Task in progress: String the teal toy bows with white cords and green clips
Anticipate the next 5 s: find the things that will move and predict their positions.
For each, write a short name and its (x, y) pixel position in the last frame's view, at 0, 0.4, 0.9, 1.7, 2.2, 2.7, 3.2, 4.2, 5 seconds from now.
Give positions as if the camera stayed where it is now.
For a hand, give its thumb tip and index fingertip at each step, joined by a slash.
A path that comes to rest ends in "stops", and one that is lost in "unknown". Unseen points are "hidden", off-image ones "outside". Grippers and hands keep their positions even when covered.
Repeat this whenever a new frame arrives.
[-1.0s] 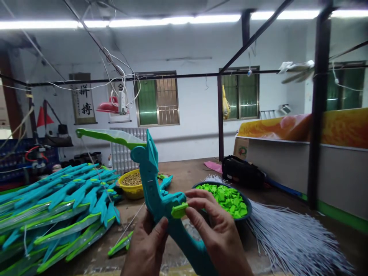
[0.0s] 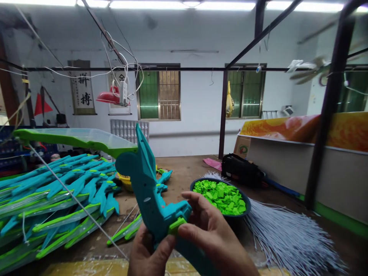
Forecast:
teal toy bow with green limbs: (167, 222) (165, 229) (127, 196) (142, 208) (151, 216) (150, 221) (157, 252) (150, 249) (147, 254)
small green clip: (177, 225) (169, 233) hidden hidden hidden hidden hidden hidden hidden
small green clip: hidden hidden hidden hidden hidden (206, 187) (163, 241) (155, 246) (151, 255)
left hand: (169, 230)/(163, 209) (166, 234)/(161, 219) (131, 189)/(134, 187) unknown
right hand: (177, 227)/(178, 201) (170, 236)/(170, 226) (203, 190)/(204, 188) (207, 196)/(210, 193) (206, 194)/(209, 192) (200, 185)/(200, 185) (165, 238)/(155, 243) (157, 240)/(155, 226) (150, 250)/(152, 235)

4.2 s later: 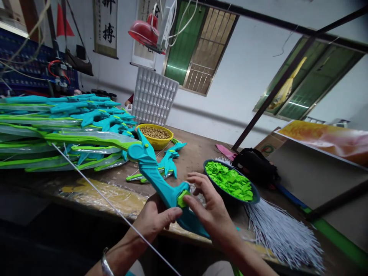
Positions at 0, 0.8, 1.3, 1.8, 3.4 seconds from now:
teal toy bow with green limbs: (178, 199) (181, 204) (212, 182) (179, 159) (182, 166)
left hand: (183, 206)/(179, 206) (181, 218)/(185, 204) unknown
right hand: (186, 196)/(184, 184) (186, 202)/(184, 191) (227, 191)/(223, 194) (196, 153)/(190, 152) outside

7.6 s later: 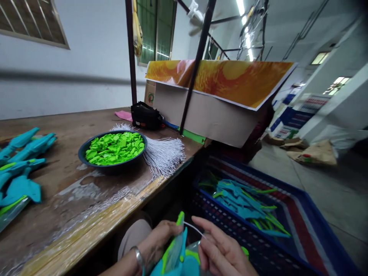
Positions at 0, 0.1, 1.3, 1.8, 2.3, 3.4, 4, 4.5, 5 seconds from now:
teal toy bow with green limbs: (181, 262) (181, 263) (175, 270) (176, 274) outside hidden outside hidden hidden
white cord: (194, 228) (195, 221) (176, 221) (175, 222) (178, 225) (130, 245) outside hidden hidden
right hand: (200, 235)/(188, 226) (202, 226)/(191, 226) (182, 223)/(177, 229) stops

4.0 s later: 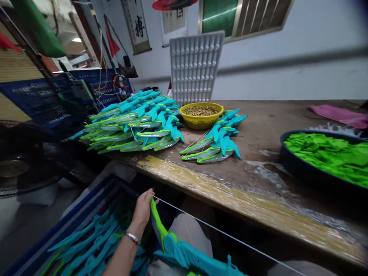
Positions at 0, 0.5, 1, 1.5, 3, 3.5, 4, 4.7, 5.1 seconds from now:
teal toy bow with green limbs: (221, 268) (188, 242) (172, 221) (163, 208) (167, 206) (174, 206) (173, 205) (179, 204) (179, 203)
white cord: (227, 235) (175, 189) (161, 173) (156, 170) hidden hidden (175, 169) hidden hidden
left hand: (153, 187)/(154, 190) (154, 166)/(158, 169) (152, 166)/(157, 168) (144, 171)/(147, 170) (152, 168)/(155, 166) (167, 169)/(170, 165) (175, 168)/(175, 173) (179, 170)/(178, 173) (180, 170)/(180, 174)

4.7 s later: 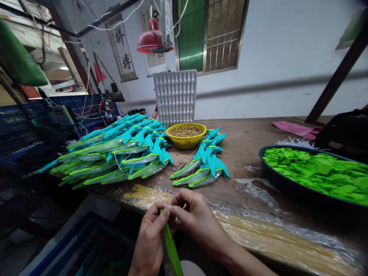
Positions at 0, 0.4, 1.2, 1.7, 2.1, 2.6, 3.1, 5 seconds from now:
teal toy bow with green limbs: (173, 257) (173, 255) (172, 255) (172, 257) (171, 264) (166, 271) (166, 275) hidden
left hand: (169, 207)/(169, 210) (170, 207)/(171, 211) (170, 207)/(171, 216) (173, 209)/(172, 217) (171, 213)/(172, 220) (168, 218)/(165, 228) (167, 219)/(166, 232) unknown
right hand: (170, 208)/(174, 212) (170, 209)/(173, 213) (175, 209)/(174, 219) (178, 212)/(178, 216) (177, 214)/(176, 218) (168, 220)/(169, 224) (170, 223)/(170, 235) (274, 203)/(277, 206)

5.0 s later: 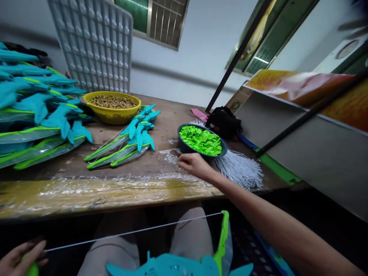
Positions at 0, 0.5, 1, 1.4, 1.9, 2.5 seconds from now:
teal toy bow with green limbs: hidden (162, 274) (149, 244) (156, 187) (167, 203) (155, 198)
white cord: hidden (152, 222) (125, 207) (107, 149) (98, 135) (91, 150)
small green clip: hidden hidden (204, 147) (174, 203) (182, 211) (166, 205)
right hand: (177, 164)/(179, 166) (193, 143)/(195, 145) (205, 146)/(205, 145) (182, 204)/(180, 206) (190, 211)/(191, 188) (164, 209)/(166, 200)

